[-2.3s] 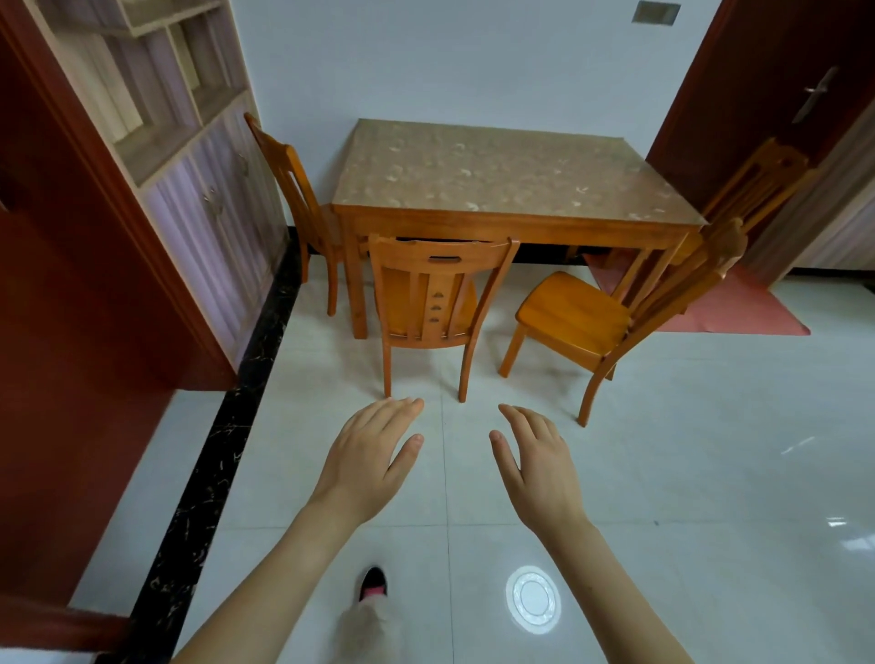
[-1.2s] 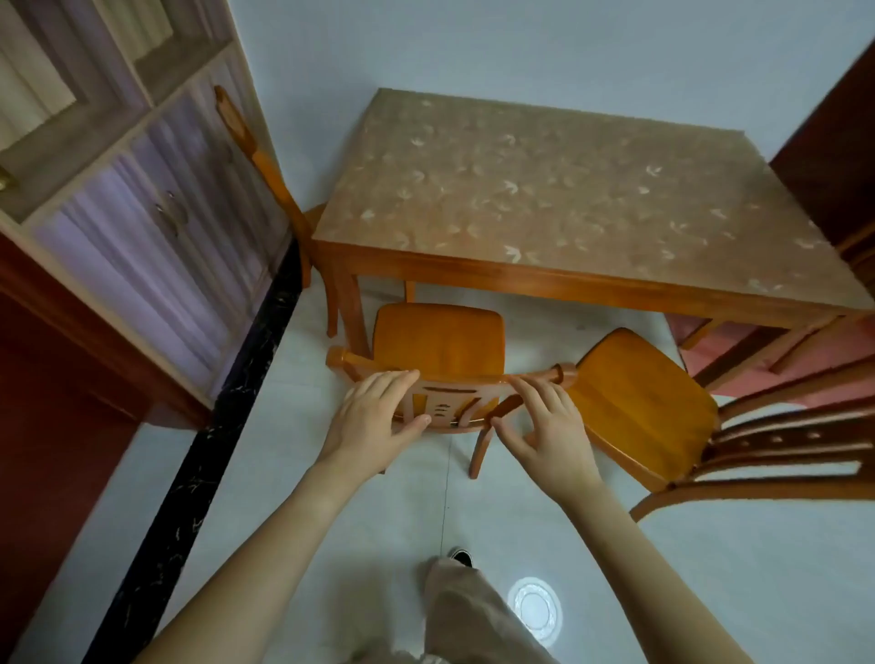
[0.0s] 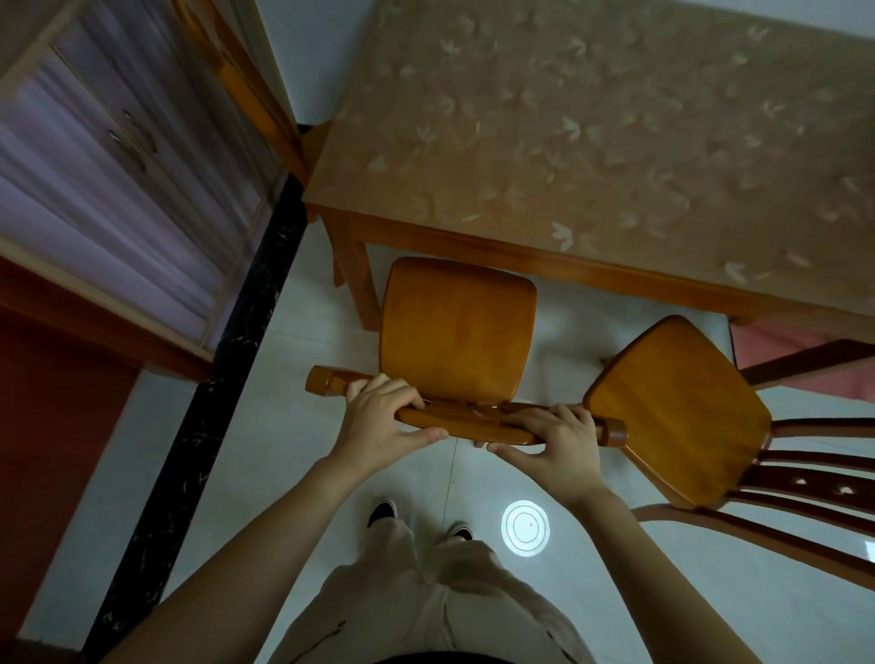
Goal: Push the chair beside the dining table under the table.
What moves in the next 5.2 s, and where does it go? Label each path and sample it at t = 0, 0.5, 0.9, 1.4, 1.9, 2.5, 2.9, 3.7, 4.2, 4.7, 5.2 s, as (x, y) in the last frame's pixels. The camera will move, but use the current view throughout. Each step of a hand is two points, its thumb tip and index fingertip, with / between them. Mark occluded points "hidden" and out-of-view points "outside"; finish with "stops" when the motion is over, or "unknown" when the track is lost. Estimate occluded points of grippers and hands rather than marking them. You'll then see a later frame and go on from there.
wooden dining chair: (454, 370) (451, 348) (459, 327) (474, 304) (478, 299) (481, 293) (483, 291) (486, 284) stops
left hand: (448, 425)/(422, 412) (439, 376)/(415, 368) (448, 323)/(424, 318) (464, 271)/(438, 272) (473, 254)/(447, 255) (480, 243)/(454, 245) (484, 235)/(458, 237) (487, 229)/(461, 232) (475, 251)/(469, 223) (397, 479)/(386, 430) (232, 447)/(222, 403)
right hand: (493, 436)/(500, 415) (482, 389)/(490, 375) (488, 337)/(497, 331) (501, 282)/(508, 286) (511, 267)/(517, 268) (518, 255)/(527, 260) (520, 247)/(527, 251) (524, 242)/(531, 247) (526, 278)/(532, 250) (456, 471)/(456, 424) (306, 424)/(312, 383)

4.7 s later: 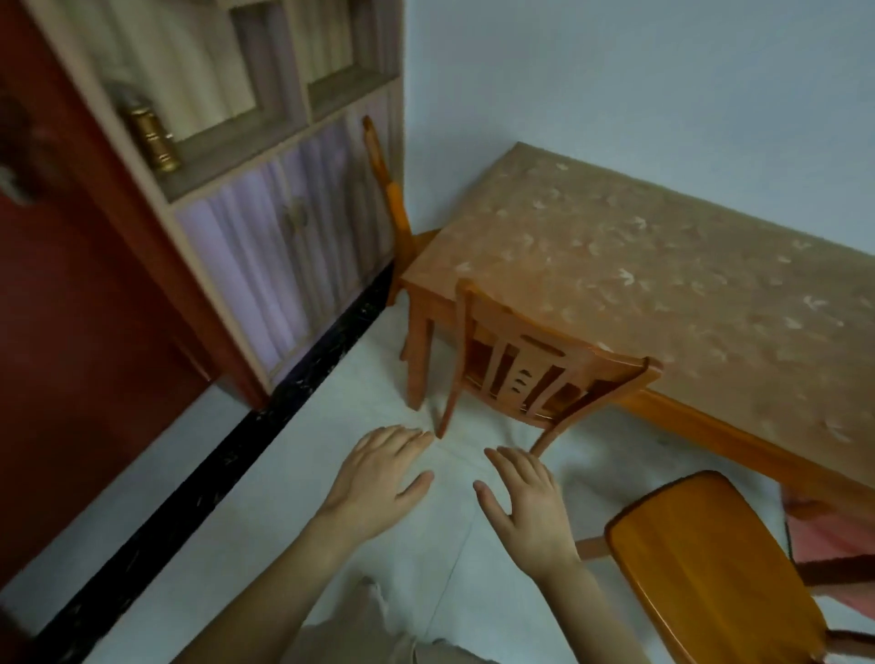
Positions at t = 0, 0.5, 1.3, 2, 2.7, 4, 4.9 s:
wooden dining chair: (406, 244) (406, 244) (406, 244) (408, 189) (416, 208) (412, 198) (405, 197)
left hand: (429, 470)/(428, 436) (320, 403)/(322, 374) (296, 236)/(303, 227) (375, 139)/(375, 122) (379, 154)/(368, 142) (372, 139)/(370, 126) (365, 144)/(363, 131)
right hand: (477, 479)/(484, 451) (375, 404)/(384, 384) (345, 231)/(356, 229) (385, 157)/(397, 147) (382, 171)/(386, 170) (372, 152)/(377, 152) (354, 150)/(368, 143)

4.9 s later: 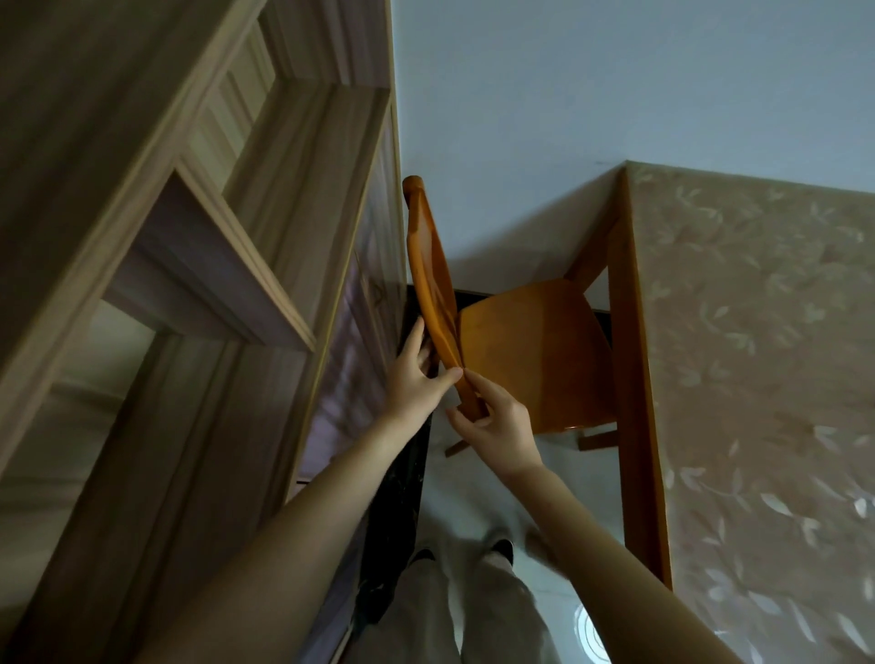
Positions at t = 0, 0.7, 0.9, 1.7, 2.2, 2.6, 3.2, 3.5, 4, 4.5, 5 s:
wooden dining chair: (492, 353) (518, 347) (507, 333) (485, 317) (498, 328) (500, 335) (507, 344) (512, 361) (516, 391) (513, 386) (508, 391)
left hand: (459, 373)/(424, 321) (450, 330)/(413, 294) (436, 323)/(405, 285) (417, 300)/(386, 251) (456, 344)/(411, 292) (465, 360)/(441, 318) (462, 331)/(423, 275) (461, 349)/(422, 290) (459, 352)/(436, 283) (463, 338)/(440, 278) (462, 375)/(441, 317)
right hand: (450, 409)/(463, 369) (457, 421)/(459, 356) (441, 409)/(447, 347) (407, 364)/(421, 314) (448, 407)/(451, 349) (485, 440)/(484, 380) (470, 407)/(464, 343) (472, 427)/(466, 367) (446, 433)/(458, 373) (446, 420)/(458, 362) (448, 451)/(464, 379)

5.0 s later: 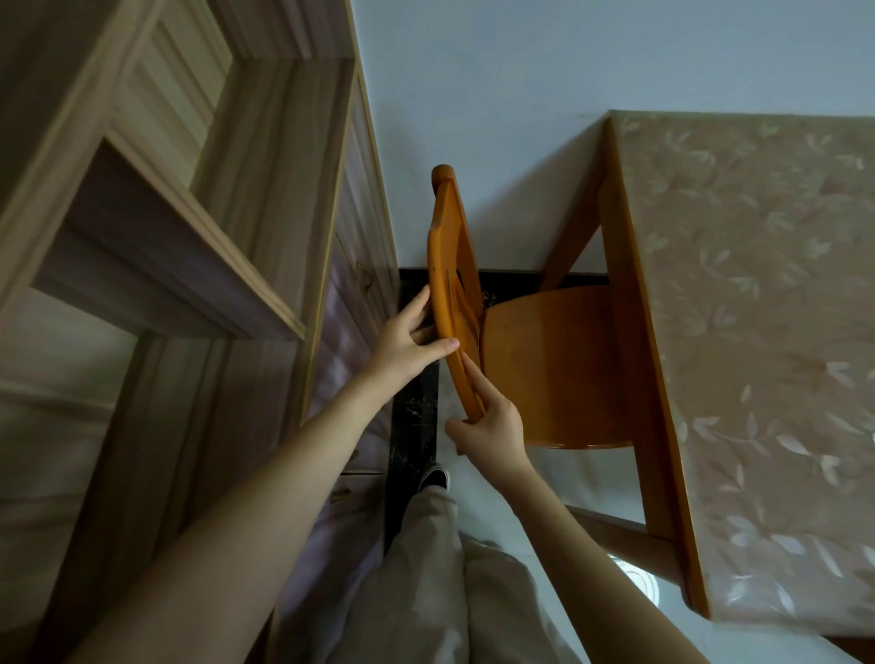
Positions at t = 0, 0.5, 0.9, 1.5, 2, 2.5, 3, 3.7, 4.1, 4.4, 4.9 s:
wooden dining chair: (509, 356) (512, 342) (523, 325) (540, 284) (554, 262) (572, 248) (570, 242) (610, 216) stops
left hand: (460, 346)/(431, 289) (460, 319)/(431, 266) (483, 295)/(458, 244) (522, 251)/(490, 205) (545, 236)/(514, 191) (572, 222)/(542, 178) (569, 223)/(541, 177) (628, 211)/(597, 166) stops
right hand: (453, 426)/(462, 350) (457, 400)/(465, 327) (480, 372)/(487, 299) (512, 325)/(519, 260) (543, 304)/(550, 242) (565, 289)/(573, 222) (561, 287)/(571, 228) (618, 275)/(630, 213) (620, 271)/(631, 215) (620, 270)/(633, 211) (614, 250)/(630, 223)

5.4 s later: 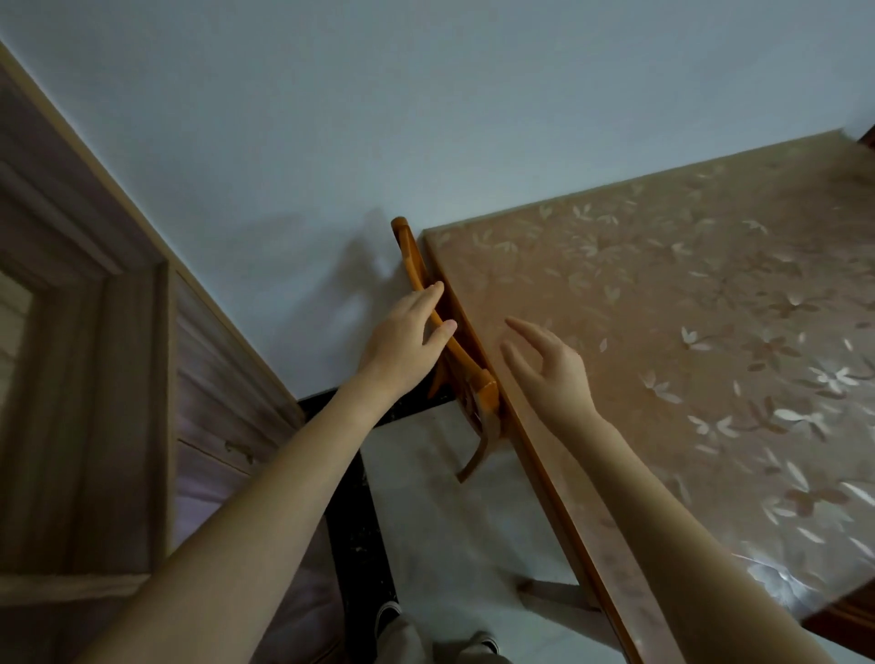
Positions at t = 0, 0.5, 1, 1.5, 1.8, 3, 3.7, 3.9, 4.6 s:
left hand: (452, 317)/(440, 279) (550, 545)/(533, 491) (701, 609)/(690, 558) outside outside outside outside outside outside
right hand: (504, 342)/(505, 318) (612, 547)/(606, 492) outside outside outside outside outside outside outside

